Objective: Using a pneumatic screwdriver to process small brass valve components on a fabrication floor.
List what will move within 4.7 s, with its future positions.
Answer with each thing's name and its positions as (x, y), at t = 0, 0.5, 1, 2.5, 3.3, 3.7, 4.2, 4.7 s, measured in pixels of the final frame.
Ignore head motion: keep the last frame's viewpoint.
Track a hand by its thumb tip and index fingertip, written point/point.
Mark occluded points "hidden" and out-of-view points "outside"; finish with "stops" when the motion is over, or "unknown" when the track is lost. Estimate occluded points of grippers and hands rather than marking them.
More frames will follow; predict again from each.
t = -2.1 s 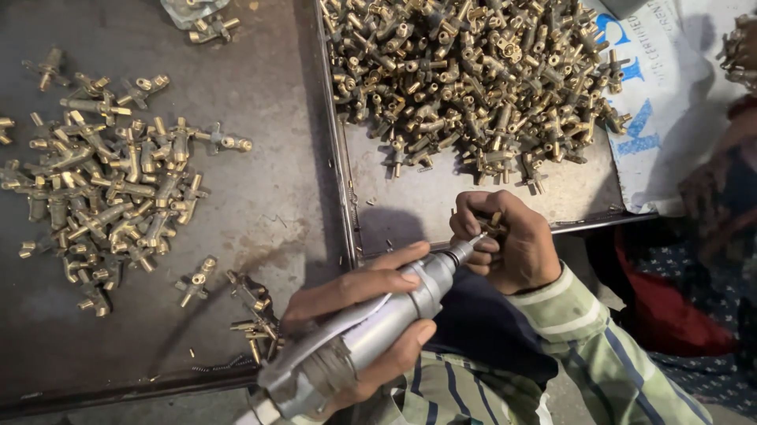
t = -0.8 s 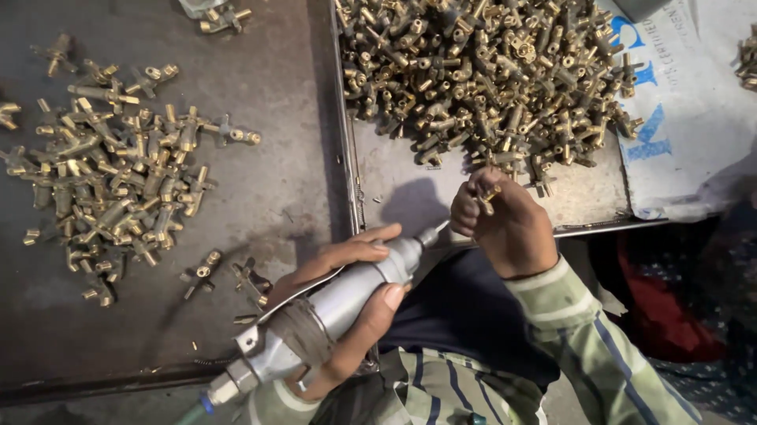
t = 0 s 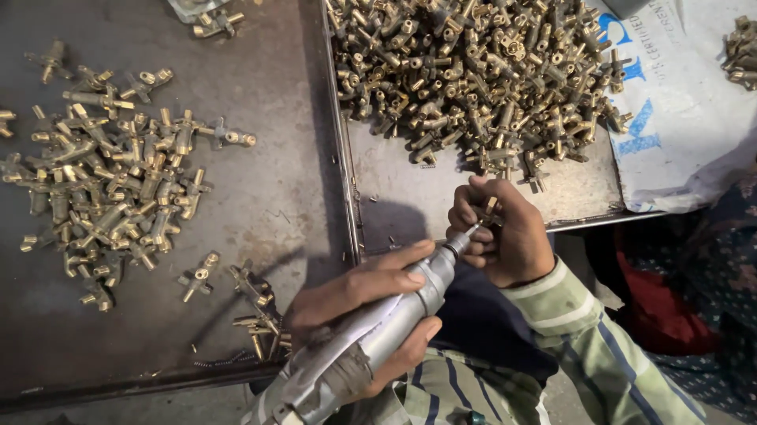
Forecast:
silver pneumatic screwdriver: (369, 333) (373, 334) (362, 328) (332, 310) (367, 336) (375, 339) (364, 337) (350, 329)
small brass valve: (488, 213) (483, 219) (474, 226) (206, 221) stops
small brass valve: hidden hidden hidden (475, 210) (482, 221) (476, 226) (479, 226) (475, 231)
left hand: (433, 321)/(410, 276) (426, 333)/(417, 287) (419, 322)/(412, 279) (397, 291)/(385, 248) (413, 333)/(397, 284) (418, 343)/(423, 303) (414, 339)/(418, 297) (412, 318)/(405, 279)
right hand: (480, 178)/(478, 220) (472, 188)/(475, 225) (447, 209)/(464, 225) (478, 177)/(457, 208) (479, 182)/(476, 228) (461, 193)/(471, 231) (468, 195)/(471, 230) (464, 202)/(463, 236)

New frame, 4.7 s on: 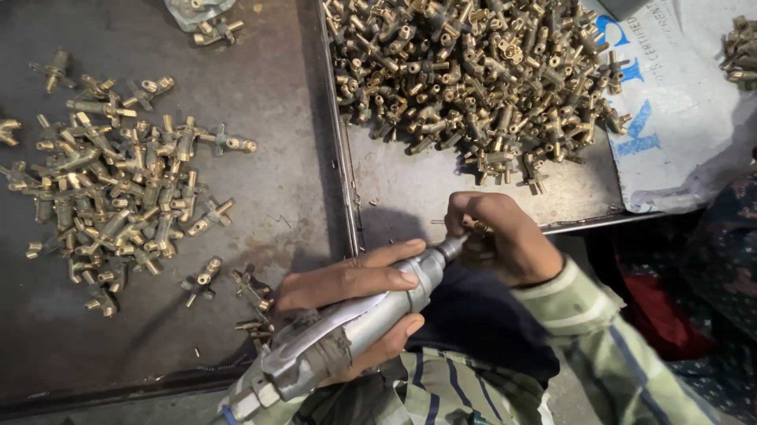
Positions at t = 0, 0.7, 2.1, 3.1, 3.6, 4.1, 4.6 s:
silver pneumatic screwdriver: (351, 326) (332, 321) (360, 324) (355, 321) (324, 292) (365, 303) (372, 315)
small brass valve: hidden (466, 180) (476, 218) hidden hidden hidden hidden
small brass valve: hidden hidden hidden (492, 184) (461, 204) (488, 209) (491, 215)
left hand: (413, 315)/(405, 276) (395, 315)/(377, 275) (422, 316)/(405, 268) (411, 321)/(389, 281) (378, 282)/(371, 247) (425, 295)/(415, 250) (433, 307)/(422, 261)
right hand: (464, 200)/(463, 234) (465, 188)/(464, 172) (469, 188)/(469, 223) (482, 205)/(478, 195) (480, 192)/(457, 195) (493, 176)/(475, 210) (493, 180)/(487, 217)

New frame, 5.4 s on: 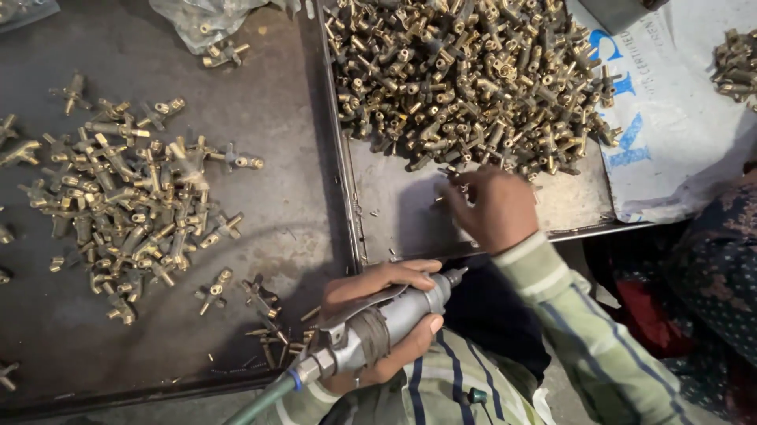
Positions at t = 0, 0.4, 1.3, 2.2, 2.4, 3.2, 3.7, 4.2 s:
silver pneumatic screwdriver: (384, 321) (330, 302) (375, 301) (368, 282) (376, 283) (337, 287) (366, 292) (382, 317)
small brass valve: (455, 191) (459, 218) (498, 218) (496, 218) (491, 197) hidden hidden hidden
small brass valve: hidden (458, 169) (458, 169) (458, 169) (458, 169) (466, 197) (490, 211) (491, 222)
left hand: (432, 321)/(428, 284) (384, 291)/(380, 255) (435, 294)/(421, 250) (411, 271)/(401, 233) (419, 278)/(413, 246) (389, 276)/(380, 242) (428, 283)/(416, 241) (440, 309)/(421, 252)
right hand: (449, 191)/(460, 184) (454, 215)/(454, 207) (500, 184)/(490, 219) (500, 189)/(488, 220) (468, 205)/(492, 208) (493, 183)/(478, 189) (493, 181)/(476, 211) (484, 189)/(480, 225)

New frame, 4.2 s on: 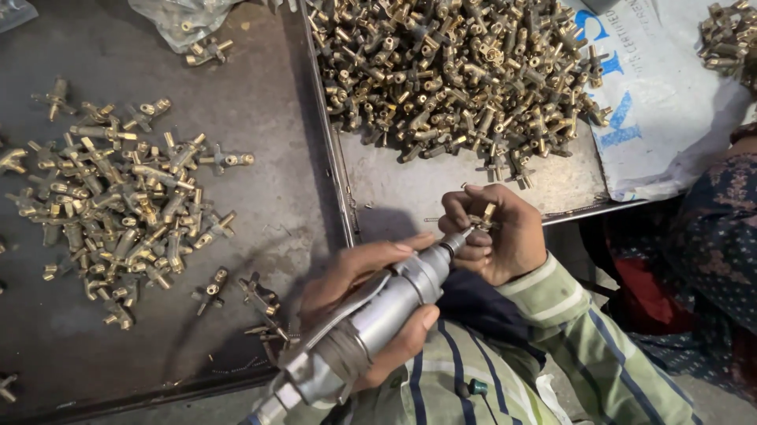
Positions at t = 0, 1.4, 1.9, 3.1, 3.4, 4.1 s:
silver pneumatic screwdriver: (373, 321) (369, 309) (368, 320) (366, 304) (377, 319) (380, 331)
left hand: (432, 310)/(410, 254) (424, 315)/(419, 270) (423, 324)/(415, 276) (428, 286)/(415, 245) (436, 308)/(414, 257) (431, 329)/(436, 298)
right hand: (475, 185)/(472, 222) (469, 195)/(473, 227) (440, 130)/(469, 135) (494, 173)/(479, 212) (486, 173)/(480, 218) (472, 186)/(477, 224)

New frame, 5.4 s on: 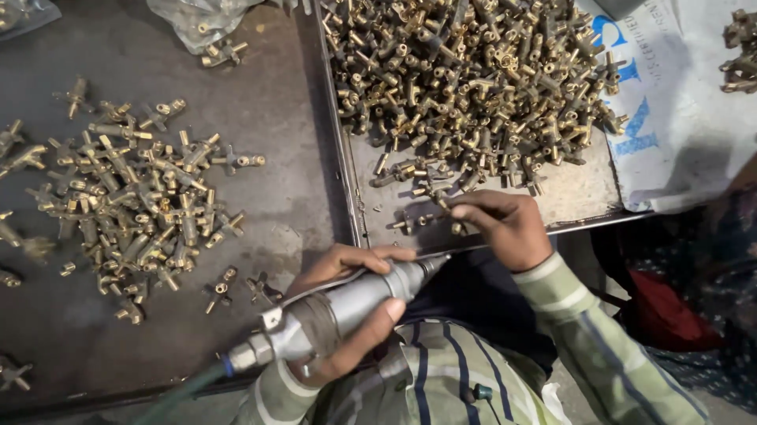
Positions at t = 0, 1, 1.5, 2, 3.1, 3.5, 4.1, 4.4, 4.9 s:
silver pneumatic screwdriver: (337, 312) (372, 312) (366, 307) (380, 325) (369, 303) (352, 294) (355, 279) (346, 297) (360, 314)
small brass valve: (452, 213) (491, 211) (491, 217) hidden hidden hidden hidden hidden hidden
small brass valve: (409, 223) (409, 223) (409, 223) (409, 223) (493, 214) (496, 221) (493, 225) (493, 218) (488, 225)
left hand: (398, 307)/(385, 271) (430, 305)/(404, 255) (429, 309)/(420, 260) (431, 331)/(433, 290) (430, 292)/(418, 249) (414, 283)/(399, 243) (397, 265)/(393, 233) (403, 283)/(388, 242) (430, 299)/(411, 254)
right hand: (459, 212)/(453, 203) (484, 175)/(482, 213) (480, 185)/(482, 220) (470, 198)/(435, 158) (494, 183)/(480, 213) (497, 184)/(485, 220) (491, 192)/(485, 222) (491, 184)/(481, 221) (477, 195)/(474, 223)

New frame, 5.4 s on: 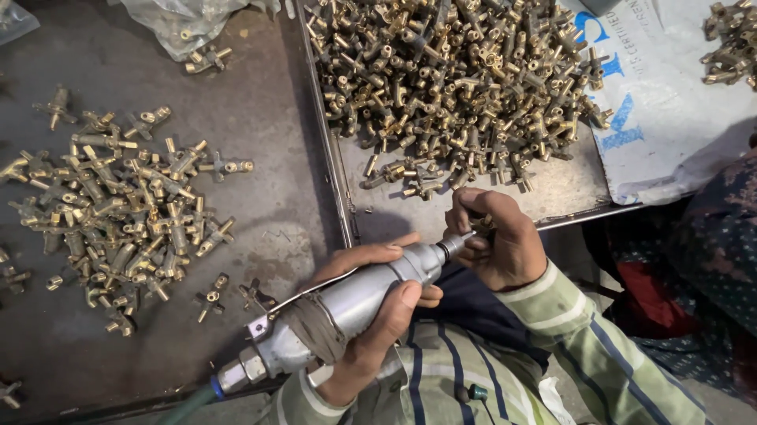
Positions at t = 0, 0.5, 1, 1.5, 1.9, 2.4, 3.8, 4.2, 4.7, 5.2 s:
silver pneumatic screwdriver: (347, 308) (362, 318) (386, 348) (326, 306) (362, 313) (338, 285) (365, 337) (346, 329) (352, 326) (312, 304)
small brass valve: (481, 224) (456, 213) hidden hidden hidden hidden hidden hidden hidden hidden
small brass valve: (422, 187) (422, 187) (428, 195) (469, 204) (482, 212) (488, 212) (464, 221) (466, 218) hidden hidden
small brass valve: hidden hidden hidden hidden (429, 171) (429, 171) (429, 171) (429, 171) (430, 175) (447, 190)
left hand: (408, 290)/(392, 248) (421, 311)/(414, 273) (440, 355)/(437, 318) (386, 289)/(374, 247) (423, 299)/(406, 251) (385, 268)/(378, 232) (412, 334)/(412, 296) (404, 320)/(399, 284) (405, 330)/(391, 288) (368, 288)/(362, 253)
right hand: (471, 193)/(471, 228) (432, 214)/(444, 213) (445, 209)/(419, 192) (482, 166)/(452, 199) (482, 177)/(472, 218) (493, 174)/(477, 215) (450, 191)/(459, 229) (455, 191)/(460, 227) (434, 187)/(430, 174) (454, 199)/(442, 181)

